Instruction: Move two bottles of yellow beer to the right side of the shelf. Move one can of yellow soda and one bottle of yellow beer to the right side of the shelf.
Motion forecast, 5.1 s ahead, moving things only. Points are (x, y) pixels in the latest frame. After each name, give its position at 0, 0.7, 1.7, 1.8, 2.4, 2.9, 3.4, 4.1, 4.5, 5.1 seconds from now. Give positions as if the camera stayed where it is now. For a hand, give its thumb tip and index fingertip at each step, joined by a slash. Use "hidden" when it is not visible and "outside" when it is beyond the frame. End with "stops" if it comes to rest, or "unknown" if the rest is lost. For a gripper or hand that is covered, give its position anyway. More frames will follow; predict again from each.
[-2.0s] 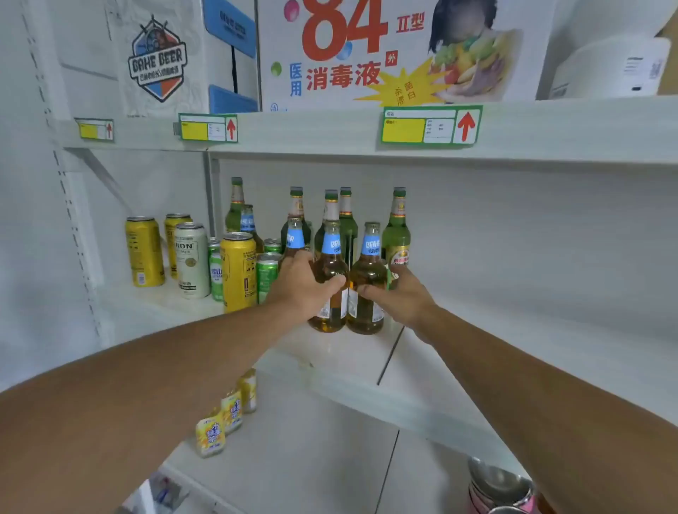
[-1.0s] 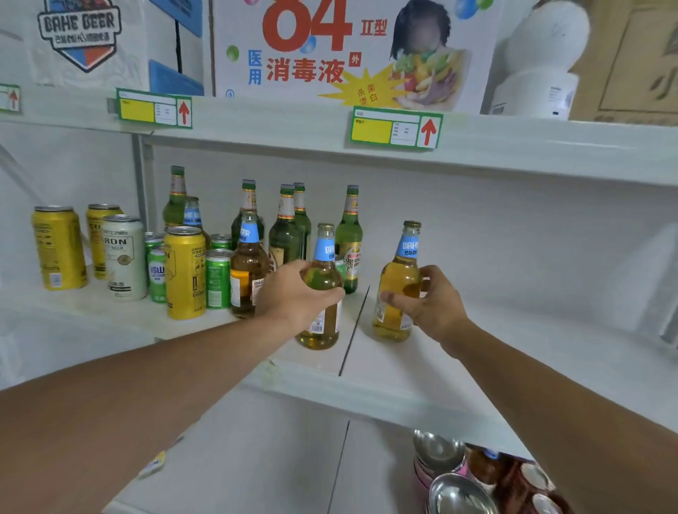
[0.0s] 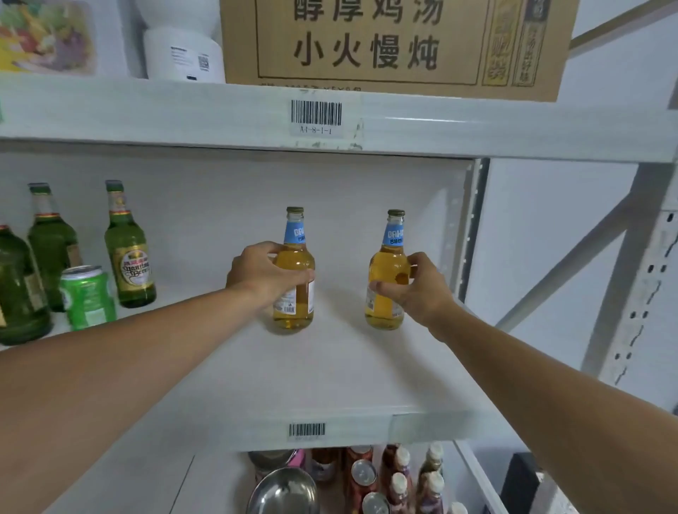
yellow beer bottle with blue neck label: (293, 276) (353, 260) (434, 277) (438, 277) stops
yellow beer bottle with blue neck label: (388, 277) (420, 265) stops
left hand: (318, 271)/(292, 252) (375, 255)/(350, 240) (461, 276)/(432, 261) (464, 277)/(436, 260) (432, 290)/(400, 257) (334, 293)/(319, 271) (161, 358)/(139, 324) outside outside outside
right hand: (373, 284)/(399, 266) (406, 268)/(430, 256) (469, 283)/(472, 276) (471, 282)/(473, 276) (466, 306)/(469, 290) (434, 311)/(446, 299) (305, 344)/(308, 318) outside outside outside

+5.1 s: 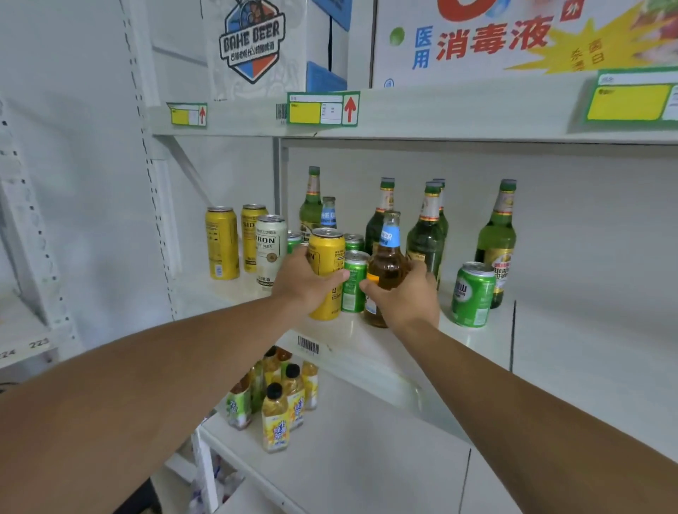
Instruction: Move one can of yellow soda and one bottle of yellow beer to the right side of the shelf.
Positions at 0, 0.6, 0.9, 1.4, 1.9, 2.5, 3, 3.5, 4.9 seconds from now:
yellow beer bottle with blue neck label: (386, 276) (422, 303) (606, 347) outside outside outside outside outside hidden
tall yellow can: (326, 273) (360, 295) (483, 324) outside outside outside outside stops
left hand: (348, 271)/(326, 256) (383, 294)/(367, 281) (521, 325)/(493, 298) outside outside outside outside outside (546, 386)/(501, 346)
right hand: (363, 281)/(403, 265) (404, 303)/(441, 290) (570, 349)/(635, 329) outside outside outside outside outside outside/(677, 381)

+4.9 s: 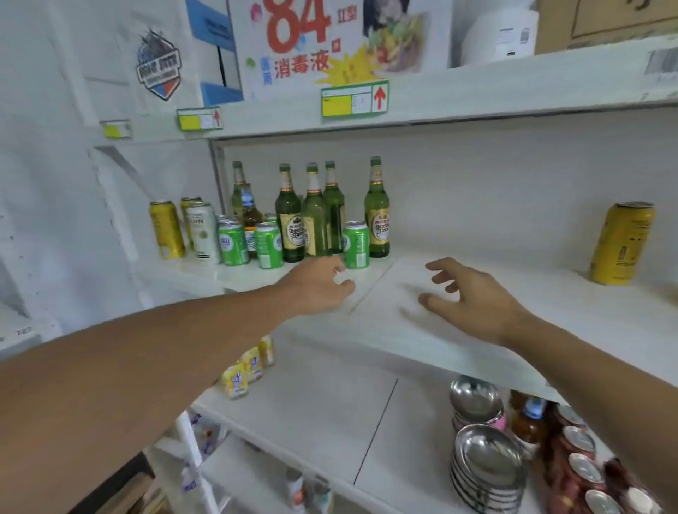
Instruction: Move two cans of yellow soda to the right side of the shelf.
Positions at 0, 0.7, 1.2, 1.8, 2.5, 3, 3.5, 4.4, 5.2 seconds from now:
tall yellow can: (166, 229) (166, 229) (166, 229) (163, 229) (147, 227) (139, 237) (189, 238) (452, 244) (491, 221)
tall white can: (203, 233) (203, 233) (203, 233) (200, 232) (193, 228) (190, 238) (273, 257) (576, 274) (571, 240)
left hand: (355, 281)/(343, 267) (139, 286)/(140, 276) (148, 245)/(142, 241) (173, 230)/(158, 218) (160, 227)/(150, 223) (155, 236)/(148, 228) (207, 241)/(210, 221) (474, 250)/(457, 235) (508, 226)/(491, 218)
right hand: (421, 295)/(427, 267) (199, 281)/(214, 262) (189, 228)/(205, 214) (167, 221)/(204, 222) (168, 219)/(192, 210) (162, 230)/(190, 216) (247, 245)/(276, 232) (547, 256)/(590, 234) (550, 228)/(580, 217)

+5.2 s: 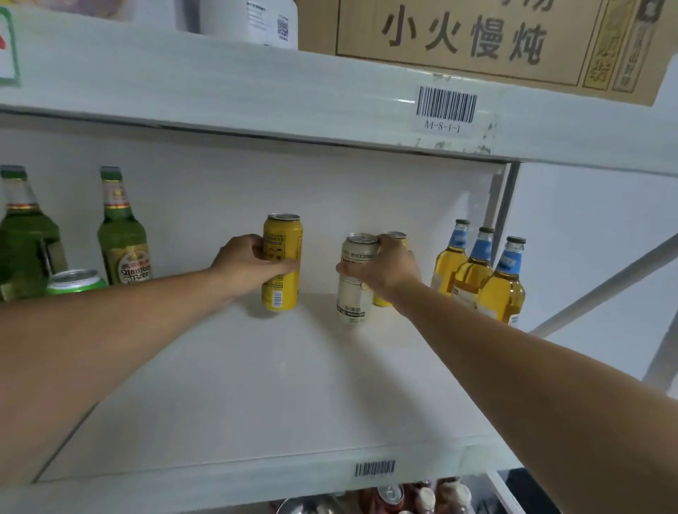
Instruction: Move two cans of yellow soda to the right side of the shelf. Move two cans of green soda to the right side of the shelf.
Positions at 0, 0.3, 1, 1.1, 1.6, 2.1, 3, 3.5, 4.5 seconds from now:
tall yellow can: (281, 262) (277, 262) (290, 263) (291, 264) (321, 275) (392, 286) (405, 282) stops
tall white can: (357, 277) (343, 271) (340, 267) stops
left hand: (299, 266)/(281, 255) (295, 265)/(275, 254) (305, 265)/(289, 255) (306, 266)/(290, 256) (338, 278)/(321, 267) (410, 292)/(394, 279) (413, 299)/(390, 286) (336, 330)/(332, 306) outside
right hand: (338, 266)/(361, 251) (326, 260)/(348, 247) (324, 256)/(348, 240) (327, 253)/(353, 240) (381, 275)/(387, 271) (422, 304)/(431, 288) (419, 319)/(426, 309) (395, 330)/(400, 317) (137, 451)/(146, 406)

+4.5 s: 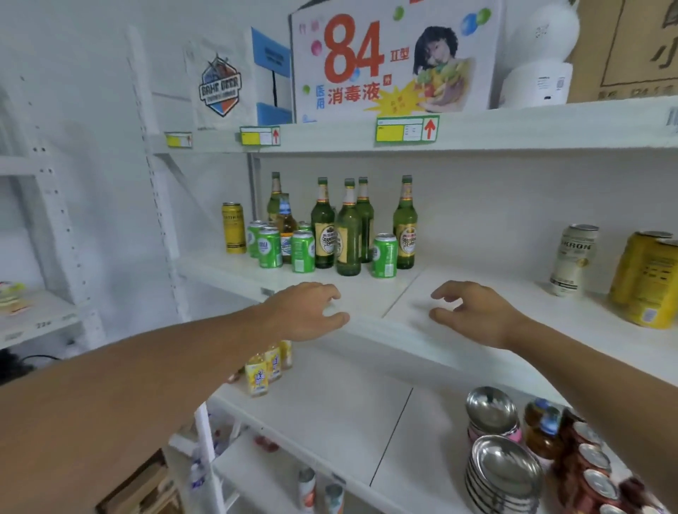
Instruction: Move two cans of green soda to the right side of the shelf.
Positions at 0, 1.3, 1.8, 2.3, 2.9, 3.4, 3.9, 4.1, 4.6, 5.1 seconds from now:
short green soda can: (269, 247) (269, 247) (268, 248) (257, 250) (262, 259) (325, 269) (427, 273) (450, 274) (481, 256) (475, 251)
short green soda can: (303, 251) (303, 251) (303, 252) (298, 254) (324, 267) (422, 293) (542, 305) (555, 309) (562, 285) (517, 269)
left hand: (349, 311)/(338, 293) (244, 258)/(241, 245) (277, 253)/(265, 242) (266, 255)/(261, 245) (271, 264)/(270, 251) (334, 277)/(333, 261) (445, 282)/(431, 268) (468, 284)/(452, 271) (499, 262)/(479, 254) (491, 256)/(474, 250)
right hand: (431, 312)/(431, 297) (289, 258)/(306, 250) (286, 248)/(310, 240) (283, 252)/(303, 239) (299, 263)/(329, 248) (389, 288)/(435, 271) (517, 301)/(564, 281) (535, 304)/(580, 288) (541, 278)/(579, 264) (502, 262)/(530, 254)

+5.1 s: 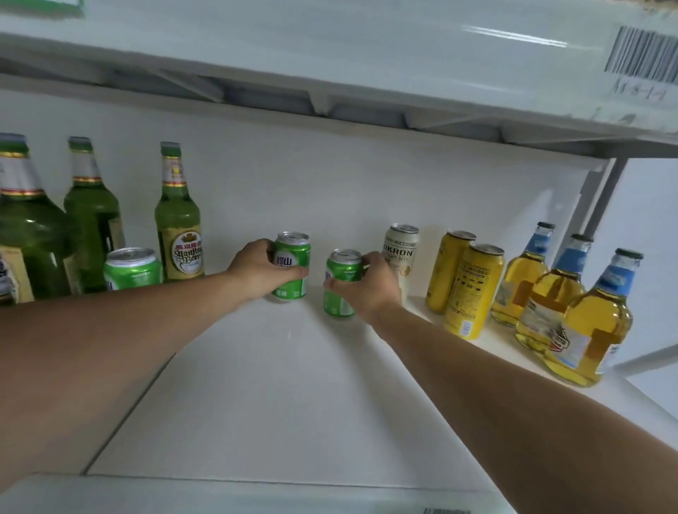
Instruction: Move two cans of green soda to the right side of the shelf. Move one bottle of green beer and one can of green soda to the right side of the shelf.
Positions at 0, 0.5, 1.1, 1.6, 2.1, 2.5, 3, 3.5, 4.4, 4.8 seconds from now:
short green soda can: (290, 266) (288, 273) (333, 294) (340, 288) stops
short green soda can: (342, 283) (337, 274) (338, 260) stops
left hand: (312, 272)/(290, 262) (305, 280)/(290, 266) (354, 306)/(337, 290) (356, 302)/(340, 301) (303, 323)/(285, 287) (260, 375)/(234, 333) outside outside (1, 286)/outside outside
right hand: (326, 280)/(356, 265) (323, 275)/(353, 257) (373, 294)/(380, 305) (383, 296)/(395, 316) (369, 332)/(376, 311) (361, 364)/(363, 331) (193, 448)/(217, 385) outside (110, 314)/(165, 264) (97, 314)/(174, 267)

